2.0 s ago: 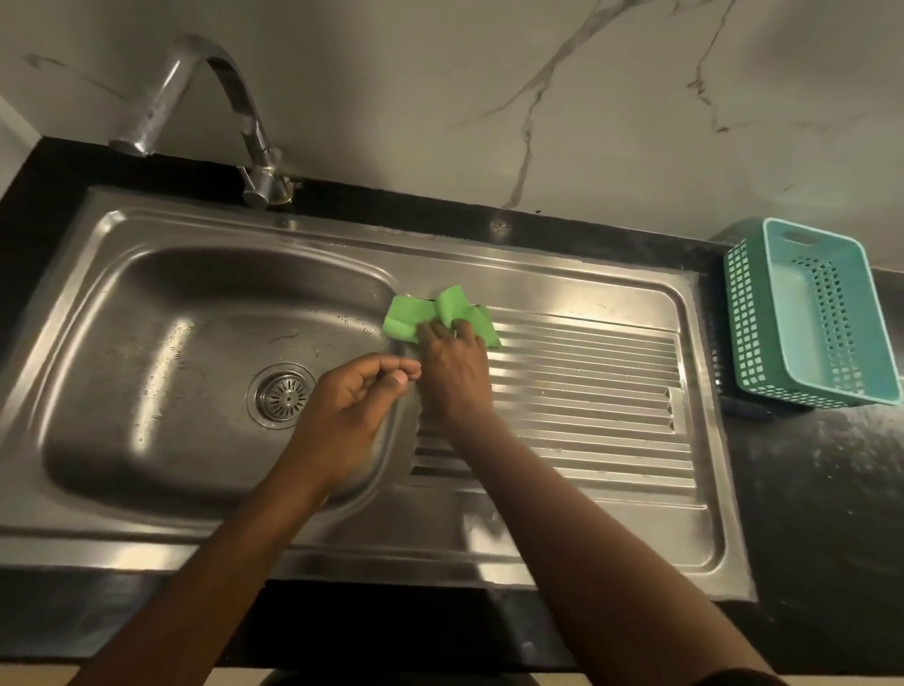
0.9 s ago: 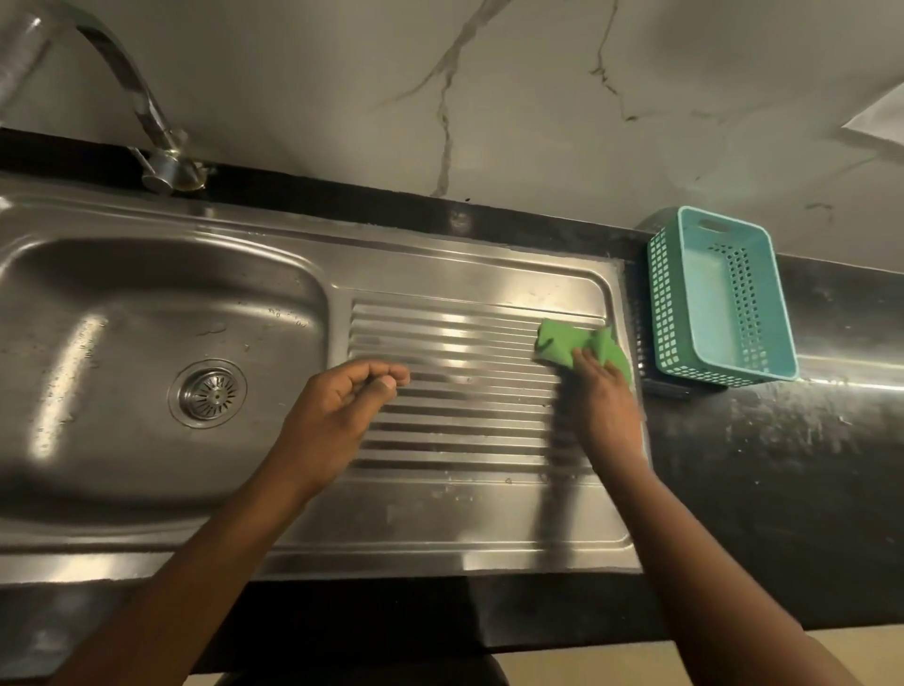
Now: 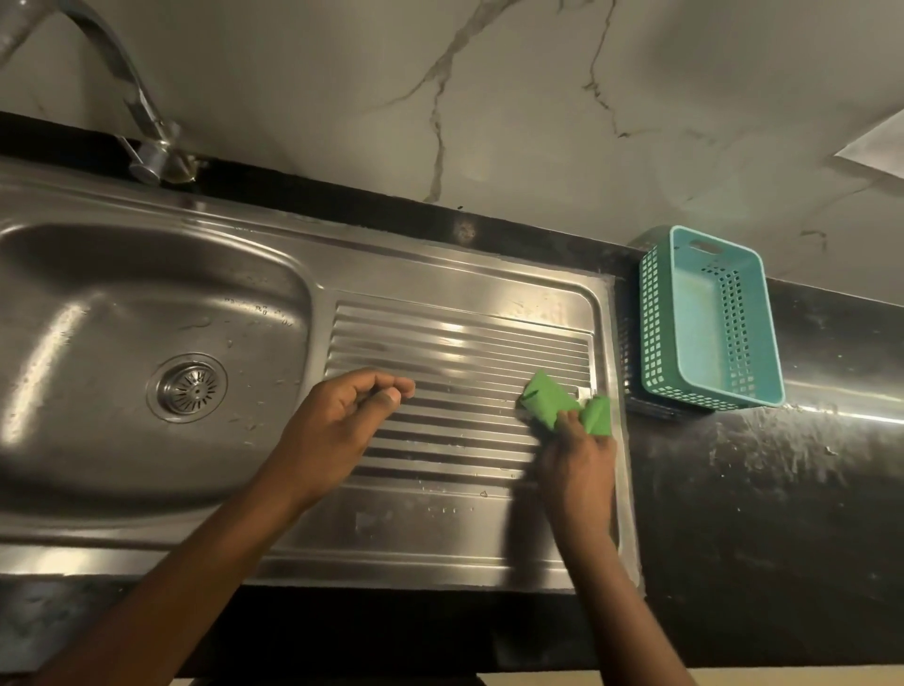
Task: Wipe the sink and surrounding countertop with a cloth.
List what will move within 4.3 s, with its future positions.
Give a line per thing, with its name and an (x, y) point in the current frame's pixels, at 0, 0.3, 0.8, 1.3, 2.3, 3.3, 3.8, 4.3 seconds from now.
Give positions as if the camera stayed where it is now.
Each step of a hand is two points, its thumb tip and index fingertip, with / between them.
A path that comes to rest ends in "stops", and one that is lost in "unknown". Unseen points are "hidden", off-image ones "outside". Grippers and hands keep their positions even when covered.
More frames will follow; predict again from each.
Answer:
green cloth: (566, 406) (436, 383) (563, 404) (375, 385) (518, 393) (563, 329) (407, 307) (438, 291)
left hand: (387, 391)/(411, 385) (397, 376)/(421, 369) (372, 372)/(397, 367) (339, 375)/(368, 370) (291, 372)/(320, 368) (315, 378)/(341, 372) (342, 368)/(369, 362) (269, 369)/(301, 361)
right hand: (564, 442)/(550, 430) (399, 430)/(387, 410) (568, 466)/(566, 411) (316, 423)/(313, 393) (510, 456)/(516, 390) (548, 346)/(549, 349) (420, 347)/(409, 305) (422, 328)/(431, 294)

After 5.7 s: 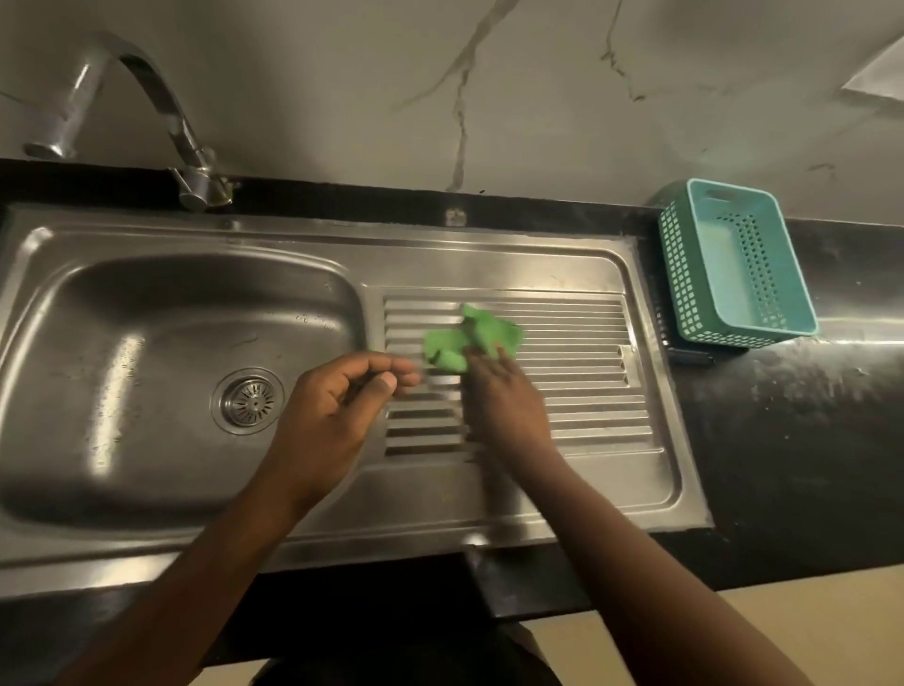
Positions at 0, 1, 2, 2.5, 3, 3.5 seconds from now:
green cloth: (472, 341) (557, 379) (535, 409) (448, 413) (546, 428) (479, 428)
left hand: (383, 377)/(410, 370) (491, 461)/(512, 449) (426, 458)/(453, 448) (418, 466)/(443, 446) (419, 482)/(447, 470) (437, 492)/(466, 482)
right hand: (472, 390)/(468, 352) (562, 425)/(544, 389) (537, 449)/(521, 424) (452, 462)/(441, 438) (533, 466)/(523, 433) (467, 478)/(455, 452)

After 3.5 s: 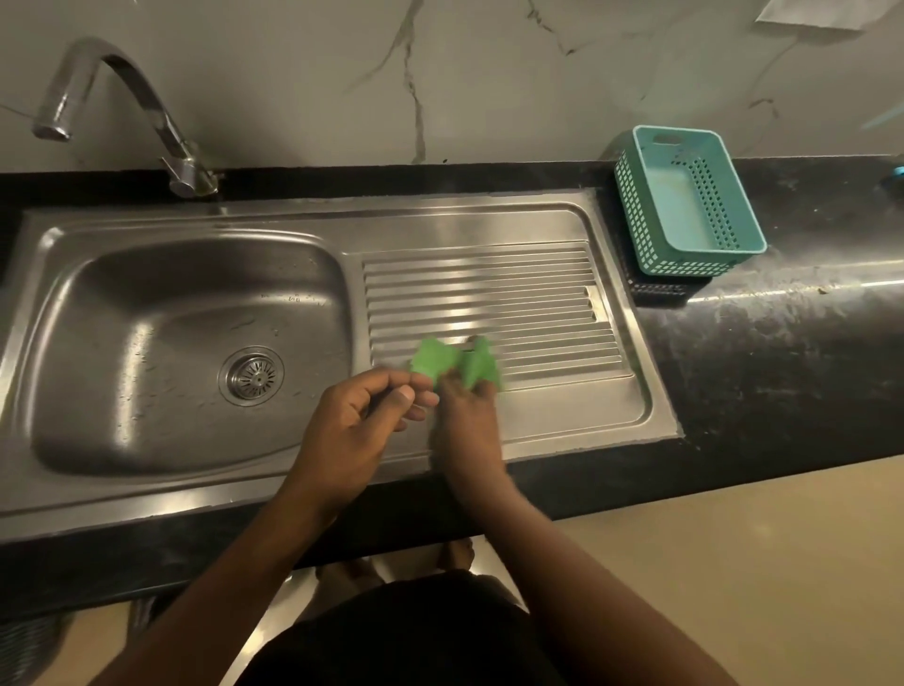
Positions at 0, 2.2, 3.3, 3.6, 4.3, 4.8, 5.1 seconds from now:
green cloth: (456, 364) (420, 381) (597, 338) (552, 349) (538, 358) (436, 379) (402, 382)
left hand: (404, 387)/(430, 380) (428, 408)/(452, 400) (439, 412)/(464, 405) (421, 407)/(447, 402) (413, 414)/(438, 405) (394, 424)/(419, 415) (408, 416)/(434, 405)
right hand: (449, 409)/(437, 388) (432, 436)/(420, 422) (590, 375)/(593, 341) (542, 382)/(541, 362) (546, 395)/(535, 376) (422, 420)/(418, 406) (409, 436)/(397, 408)

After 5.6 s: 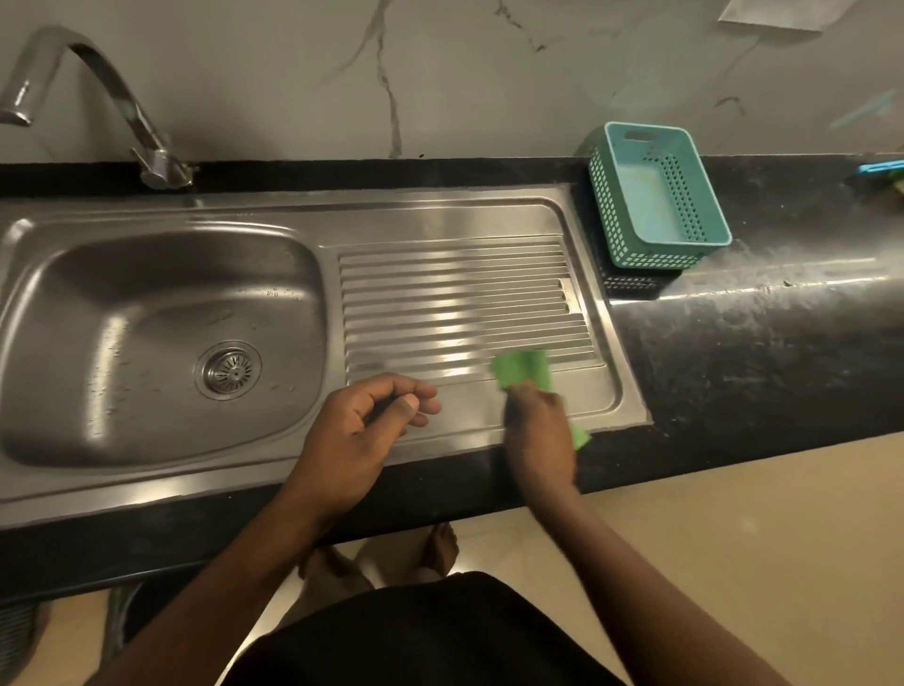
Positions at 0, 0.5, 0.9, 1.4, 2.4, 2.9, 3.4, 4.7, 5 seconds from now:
green cloth: (525, 376) (457, 401) (594, 362) (561, 258) (481, 372) (543, 375) (364, 390) (157, 488) (229, 476)
left hand: (407, 396)/(432, 388) (427, 385)/(452, 379) (437, 382)/(460, 374) (410, 386)/(432, 373) (461, 389)/(487, 381) (395, 384)/(420, 375) (314, 386)/(338, 375) (37, 455)/(65, 432) outside
right hand: (518, 411)/(505, 399) (464, 442)/(447, 427) (601, 403)/(595, 370) (580, 281)/(567, 276) (480, 409)/(470, 396) (549, 424)/(539, 389) (345, 445)/(329, 420) (167, 486)/(177, 478) (242, 471)/(225, 459)

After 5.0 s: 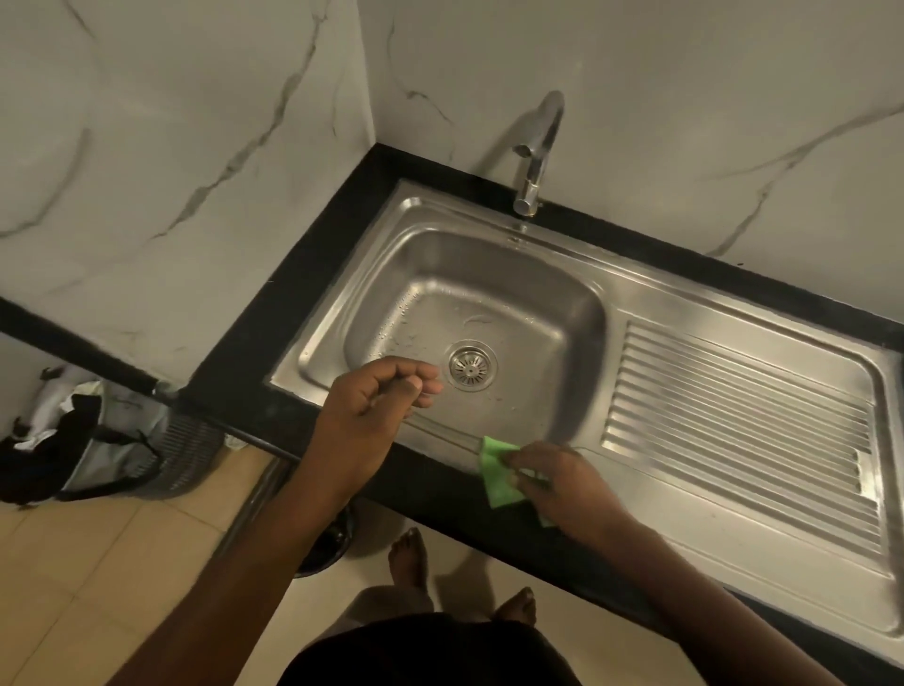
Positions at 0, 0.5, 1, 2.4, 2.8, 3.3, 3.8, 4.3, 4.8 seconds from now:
green cloth: (501, 472) (398, 425) (287, 362) (371, 241) (385, 212) (380, 238) (432, 203) (539, 242) (649, 286)
left hand: (407, 379)/(434, 372) (285, 419)/(309, 406) (245, 421)/(268, 406) (301, 303)/(318, 302) (298, 290)/(315, 284) (335, 275)/(350, 264) (350, 280)/(366, 267) (369, 268)/(388, 261) (388, 282)/(405, 280)
right hand: (516, 476)/(501, 455) (409, 431)/(399, 421) (307, 361)/(295, 353) (381, 239)/(375, 239) (396, 227)/(394, 211) (385, 241)/(383, 240) (430, 225)/(419, 194) (550, 281)/(535, 240) (622, 289)/(627, 290)

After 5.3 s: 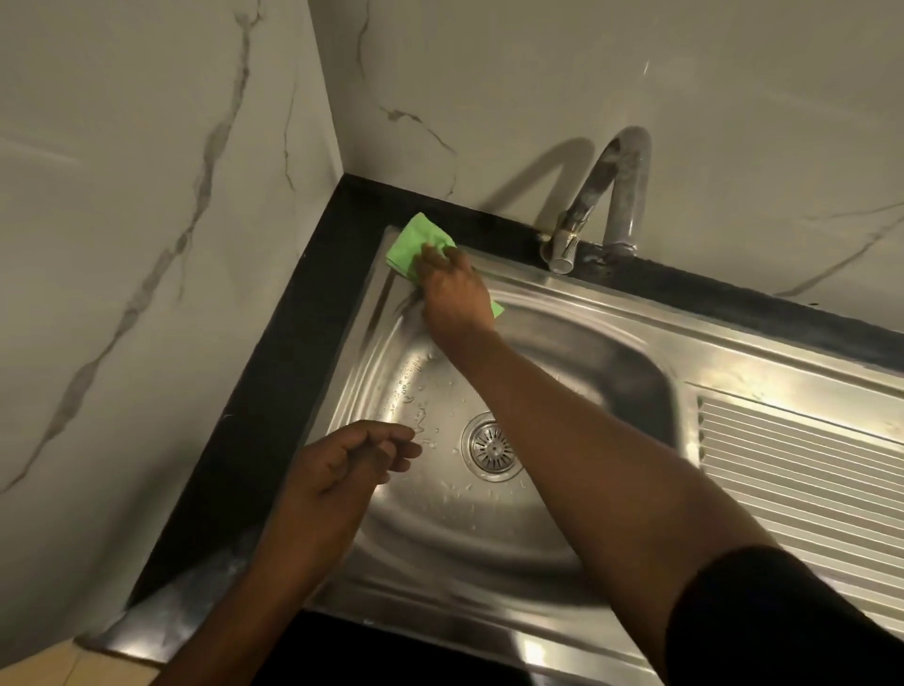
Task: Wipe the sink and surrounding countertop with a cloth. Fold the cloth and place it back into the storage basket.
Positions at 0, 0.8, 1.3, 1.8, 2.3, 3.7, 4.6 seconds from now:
green cloth: (427, 255) (594, 298) (436, 276) (657, 335) (720, 348) outside outside
left hand: (386, 445)/(411, 432) (414, 454)/(442, 447) (410, 459)/(438, 453) (481, 468)/(513, 464) (462, 477)/(495, 472) outside/(678, 643) outside
right hand: (435, 285)/(421, 252) (591, 347)/(595, 306) (452, 322)/(430, 275) (667, 379)/(659, 335) (696, 373)/(704, 366) outside outside

